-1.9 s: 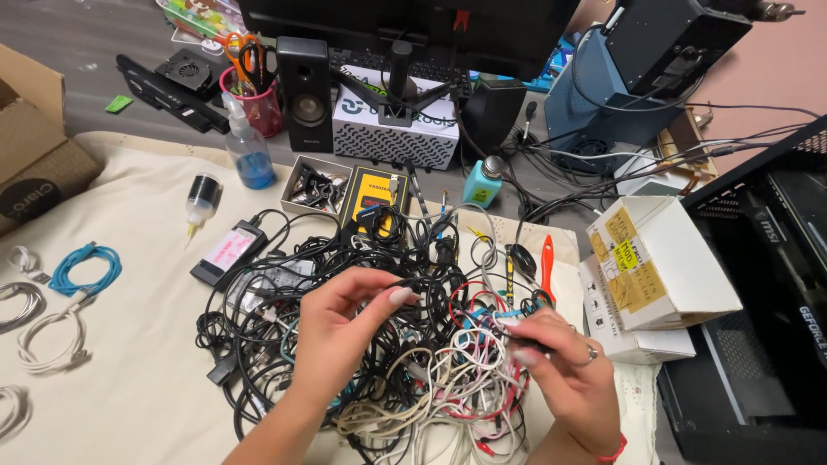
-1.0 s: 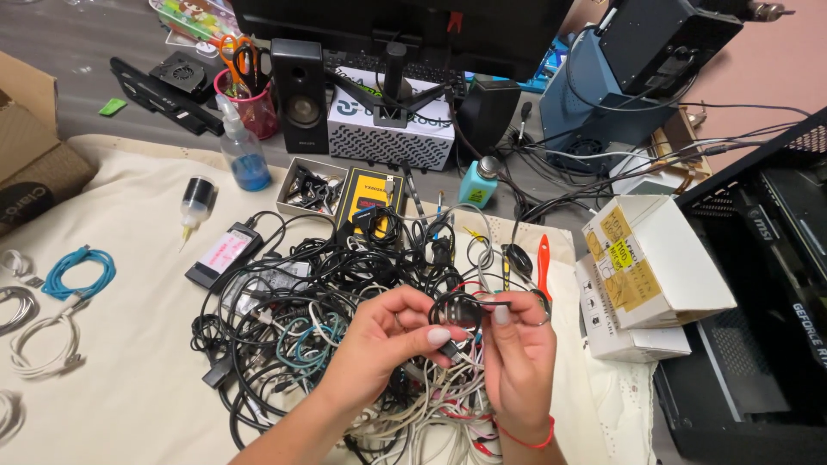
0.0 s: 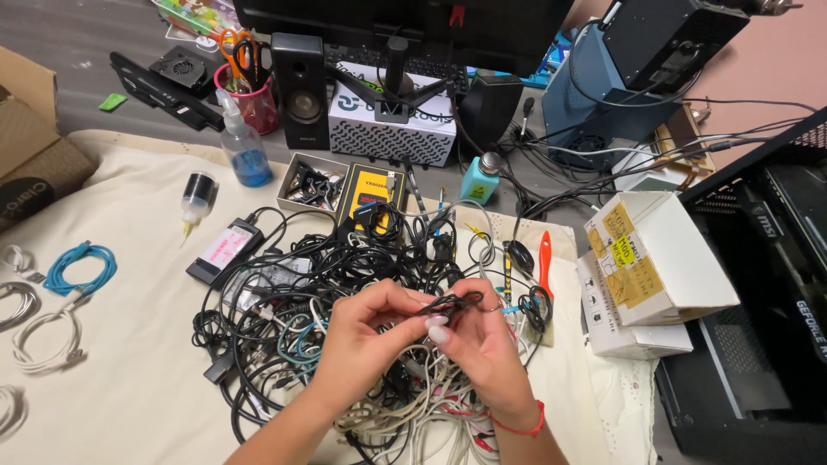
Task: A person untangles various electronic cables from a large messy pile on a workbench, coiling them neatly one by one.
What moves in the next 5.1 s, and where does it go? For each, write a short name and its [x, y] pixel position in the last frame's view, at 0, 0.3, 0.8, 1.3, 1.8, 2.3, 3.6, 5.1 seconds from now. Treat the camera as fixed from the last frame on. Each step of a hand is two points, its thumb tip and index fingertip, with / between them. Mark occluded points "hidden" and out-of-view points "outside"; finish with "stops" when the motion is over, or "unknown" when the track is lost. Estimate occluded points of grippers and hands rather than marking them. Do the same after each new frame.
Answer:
short black USB cable: [450, 305] [439, 299] [431, 301] [434, 299] [437, 302] [455, 298] [456, 312] [165, 348]
left hand: [433, 323]/[422, 318] [427, 312]/[411, 310] [421, 301]/[415, 294] [401, 281]/[406, 285] [413, 306]/[413, 298] [446, 328]/[430, 312] [437, 318]/[443, 316] [191, 351]/[185, 338]
right hand: [436, 329]/[453, 300] [427, 332]/[441, 293] [433, 326]/[443, 292] [482, 331]/[483, 301] [513, 309]/[506, 291] [482, 303]/[471, 285] [480, 314]/[460, 312] [536, 310]/[510, 286]

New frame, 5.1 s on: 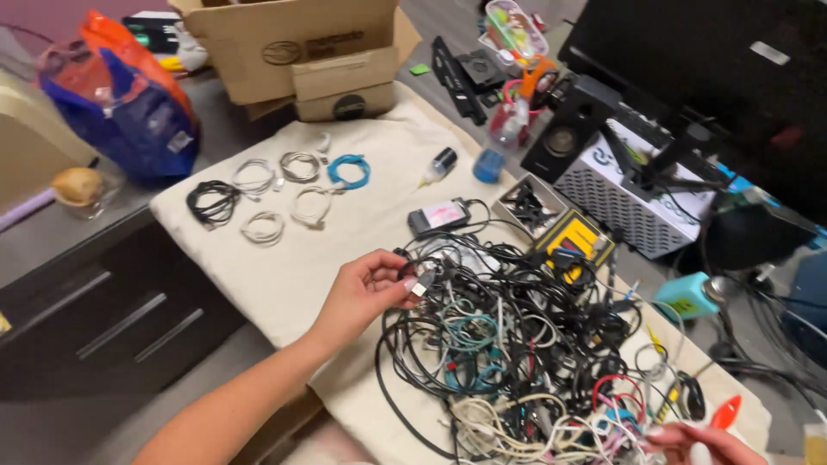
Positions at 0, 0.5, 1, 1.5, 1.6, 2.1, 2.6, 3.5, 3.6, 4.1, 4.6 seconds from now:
short black USB cable: [410, 271] [289, 253] [305, 250] stops
gray-green cable: [468, 332] [468, 332] [468, 332] [468, 332] [468, 332] [468, 332] [468, 332] [473, 328] [482, 316] hidden hidden
left hand: [413, 284]/[410, 271] [285, 264]/[282, 252] [279, 269]/[272, 264] [294, 272]/[291, 256] [304, 277]/[301, 261] [402, 349]/[405, 345] [396, 334]/[399, 331] [436, 283]/[441, 277] [442, 251]/[444, 248] unknown

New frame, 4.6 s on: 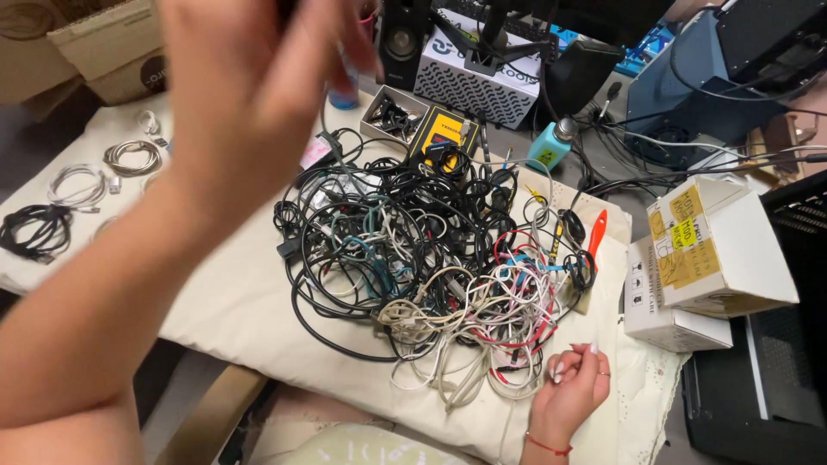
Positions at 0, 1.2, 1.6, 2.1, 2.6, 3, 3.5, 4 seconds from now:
gray-green cable: hidden [468, 285] [498, 188] [501, 219] [511, 226] [556, 227] [516, 221] [483, 230]
right hand: [588, 346]/[577, 353] [475, 293]/[476, 269] [565, 250]/[559, 242] [512, 244]/[528, 210] [559, 253]/[567, 252] [719, 274]/[721, 297] [647, 245]/[668, 227] [500, 240]/[507, 243]

